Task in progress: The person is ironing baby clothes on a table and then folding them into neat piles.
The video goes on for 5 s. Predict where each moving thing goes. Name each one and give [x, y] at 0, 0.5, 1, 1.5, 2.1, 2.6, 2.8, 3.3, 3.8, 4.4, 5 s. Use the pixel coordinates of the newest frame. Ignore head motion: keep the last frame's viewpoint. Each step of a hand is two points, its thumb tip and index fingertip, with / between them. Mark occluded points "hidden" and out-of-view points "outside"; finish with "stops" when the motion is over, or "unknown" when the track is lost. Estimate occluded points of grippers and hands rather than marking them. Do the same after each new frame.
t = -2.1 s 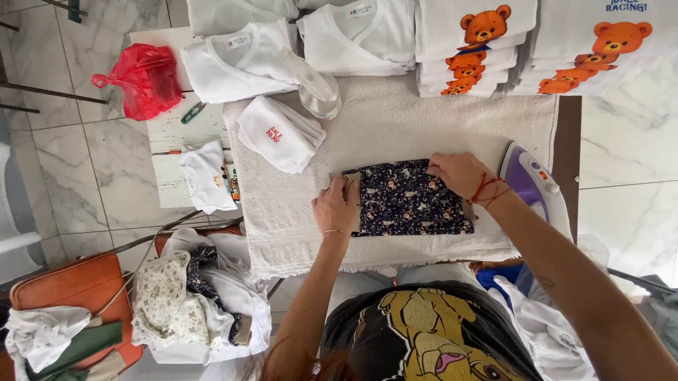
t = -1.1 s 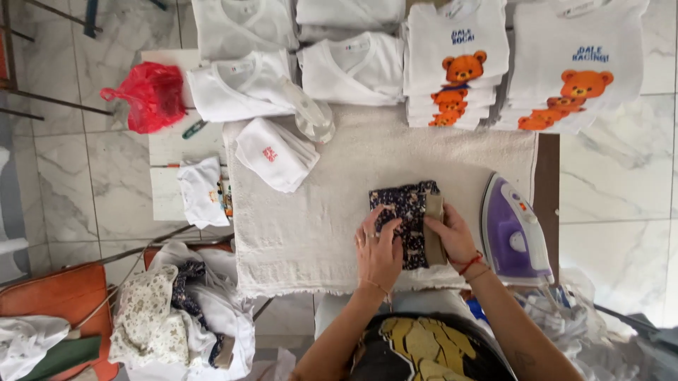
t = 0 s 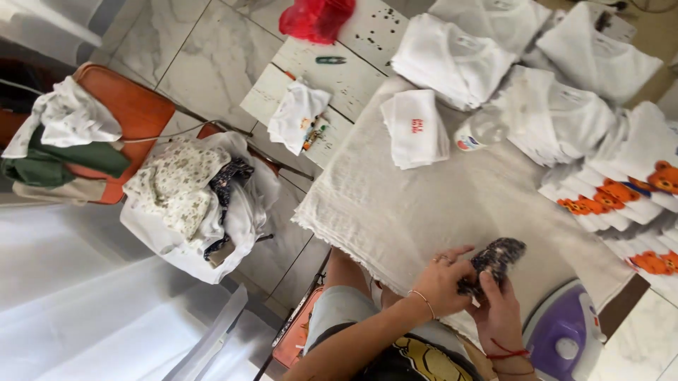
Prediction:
navy patterned baby top with tan collar: [494, 262] [307, 124] [287, 107] stops
navy patterned baby pants: [228, 185] [228, 185] [228, 185] [182, 180] [218, 185] [406, 235] [468, 258] [596, 349] outside outside [629, 204]
left hand: [466, 295]/[470, 282] [238, 210]/[239, 206] [231, 202]/[212, 188] [162, 196]/[161, 199] [169, 239]/[188, 250] [292, 297]/[315, 243] [464, 289]/[460, 291] outside outside unknown
right hand: [484, 274]/[485, 262] [269, 113]/[280, 110] [263, 159]/[274, 155] [208, 197]/[212, 196] [210, 198]/[214, 164] [493, 316]/[492, 255] [544, 300]/[547, 230] [675, 354]/outside [631, 326]/[622, 307] [604, 332]/[650, 306] outside

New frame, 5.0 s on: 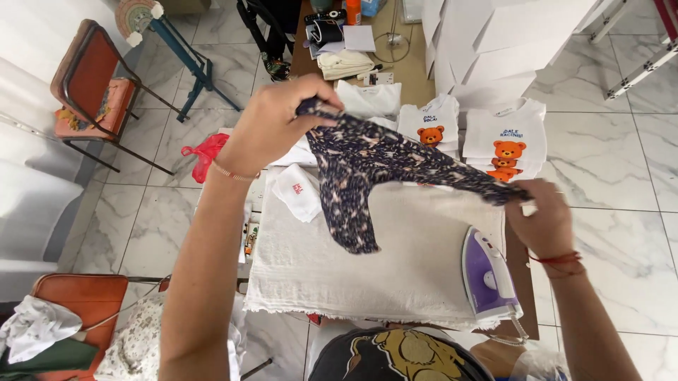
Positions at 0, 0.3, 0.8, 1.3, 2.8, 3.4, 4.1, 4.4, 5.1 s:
navy patterned baby pants: [371, 161] [347, 225] [344, 250] [329, 234] [333, 237] [335, 243] [284, 317] [309, 267] [300, 250]
purple and white iron: [488, 275] [488, 275] [478, 265] [355, 265] [431, 259] [382, 221] [382, 221] [382, 221] [361, 247]
left hand: [333, 116]/[337, 108] [275, 250]/[287, 255] [301, 251]/[289, 253] [302, 248]/[293, 250] [308, 213]/[290, 217] [333, 238]/[323, 245] [217, 336]/[209, 343] [278, 228]/[271, 221] [301, 227]/[300, 213]
right hand: [516, 199]/[514, 185] [466, 282]/[450, 269] [474, 256]/[490, 245] [351, 273]/[343, 254] [423, 258]/[436, 241] [329, 246]/[317, 225] [392, 314]/[384, 297] [424, 291]/[425, 275] [384, 258]/[386, 239]

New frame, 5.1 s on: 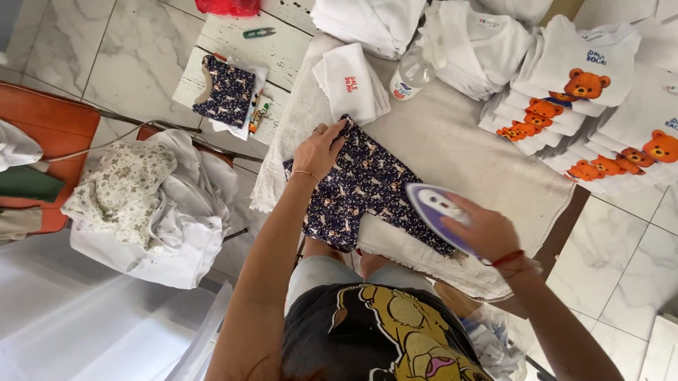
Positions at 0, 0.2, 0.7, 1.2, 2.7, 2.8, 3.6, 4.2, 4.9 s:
navy patterned baby pants: [362, 185] [362, 185] [353, 179] [412, 254] [580, 193] [509, 241] [365, 203] [355, 201] [362, 194]
purple and white iron: [445, 219] [384, 180] [449, 198] [501, 204] stops
left hand: [342, 139]/[346, 120] [327, 134]/[332, 112] [324, 178]/[315, 158] [431, 207]/[430, 212] [505, 170]/[660, 88] [440, 290]/[484, 221] [281, 246]/[290, 248] [275, 249]/[278, 249] [273, 253]/[275, 256]
right hand: [437, 219]/[443, 195] [376, 179]/[385, 157] [436, 196]/[451, 174] [432, 256]/[423, 193] [568, 166]/[598, 162] [529, 199]/[537, 200] [441, 157]/[446, 151] [377, 231]/[379, 229] [312, 213]/[319, 210]

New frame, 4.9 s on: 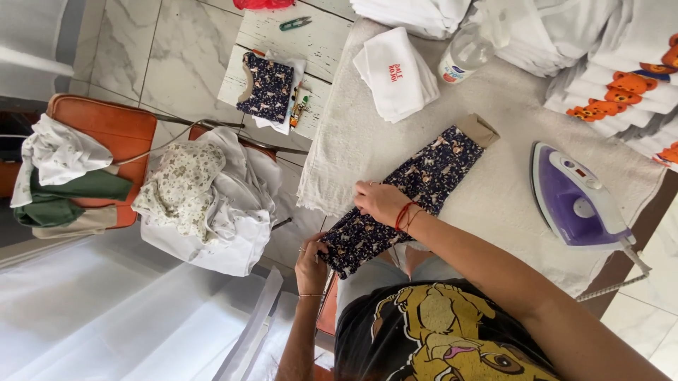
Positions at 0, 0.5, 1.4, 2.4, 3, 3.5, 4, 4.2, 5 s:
navy patterned baby pants: [411, 190] [390, 204] [446, 173] [282, 100] [267, 93] stops
cream leaf-print baby garment: [180, 186] [180, 186] [180, 186] [180, 186] [180, 186] [154, 189] [177, 188] [177, 189] [10, 161]
left hand: [322, 250]/[324, 254] [306, 280]/[310, 271] [437, 169]/[415, 164] [216, 106]/[204, 85] [217, 211]/[173, 210] [177, 215]/[174, 216] [176, 206]/[157, 225] [176, 208]/[177, 214] outside
right hand: [359, 210]/[366, 207] [369, 234]/[361, 217] [430, 164]/[443, 174] [241, 95]/[241, 76] [270, 174]/[275, 171] [249, 171]/[252, 169] [255, 180]/[257, 180] [256, 178]/[259, 176] [173, 192]/[177, 179]

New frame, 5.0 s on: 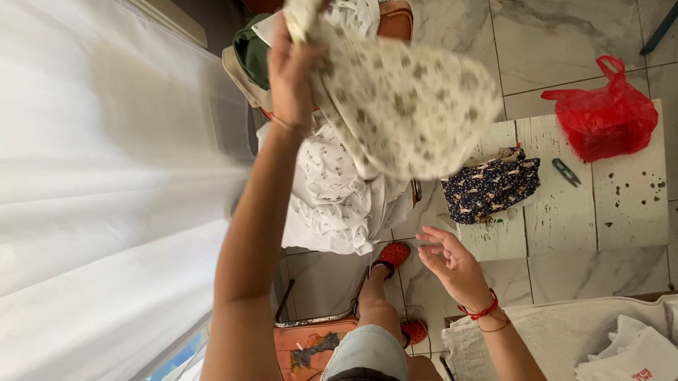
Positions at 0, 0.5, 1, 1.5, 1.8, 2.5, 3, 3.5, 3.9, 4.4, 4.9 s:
cream leaf-print baby garment: [392, 104] [273, 60] stops
white baby garment with small pinkish print: [323, 164] [323, 164] [337, 140] [319, 142] [337, 65] stops
white printed wrap bodysuit: [337, 222] [337, 222] [337, 222] [337, 222] [337, 222] [337, 222] [337, 222] [340, 218] outside outside outside
small white printed baby pants: hidden [343, 184] [343, 184] [343, 184] [343, 184] [343, 184] [331, 169] [317, 158] stops
left hand: [324, 50]/[318, 12] [299, 94]/[263, 84] [316, 174]/[307, 166] [284, 107]/[278, 102] outside [346, 207]/[330, 178] [305, 176]/[304, 172] [317, 228]/[316, 232] [454, 369]/[460, 357] outside outside
right hand: [423, 254]/[422, 230] [452, 286]/[448, 268] [437, 273]/[433, 260] [429, 270]/[423, 257] [433, 273]/[428, 259] [442, 279]/[436, 265] [439, 286]/[433, 272] [443, 303]/[437, 288] outside outside outside

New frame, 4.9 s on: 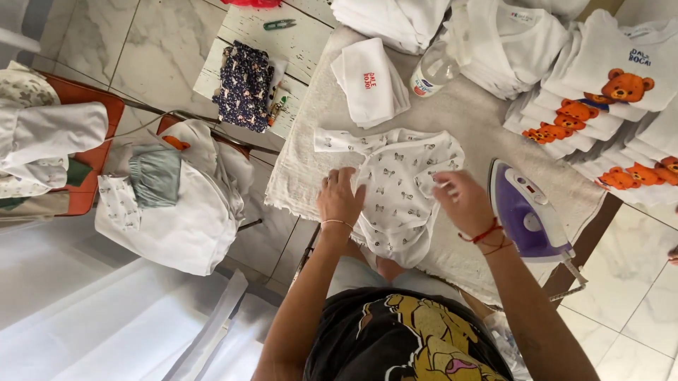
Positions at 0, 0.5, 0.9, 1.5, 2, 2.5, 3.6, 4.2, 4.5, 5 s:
purple and white iron: [527, 213] [527, 213] [527, 213] [527, 213] [534, 231] [436, 159] [390, 182] [409, 158] [430, 154] [414, 173]
white printed wrap bodysuit: [397, 190] [407, 180] [428, 184] [426, 188] [421, 174] [401, 161] stops
left hand: [365, 190]/[354, 174] [456, 235]/[450, 230] [421, 251]/[418, 234] [366, 209]/[367, 211] [388, 153]/[394, 147] [393, 139]/[384, 130] [369, 133]/[358, 134] [369, 134]/[358, 135] [369, 134]/[358, 134] [351, 147]/[352, 141]
right hand: [431, 190]/[434, 178] [457, 198]/[448, 191] [528, 181]/[538, 176] [552, 200]/[569, 199] [528, 264]/[562, 240] [427, 192]/[456, 176] [380, 224]/[387, 190] [403, 194]/[420, 165] [430, 194]/[454, 167] [418, 207]/[426, 170]

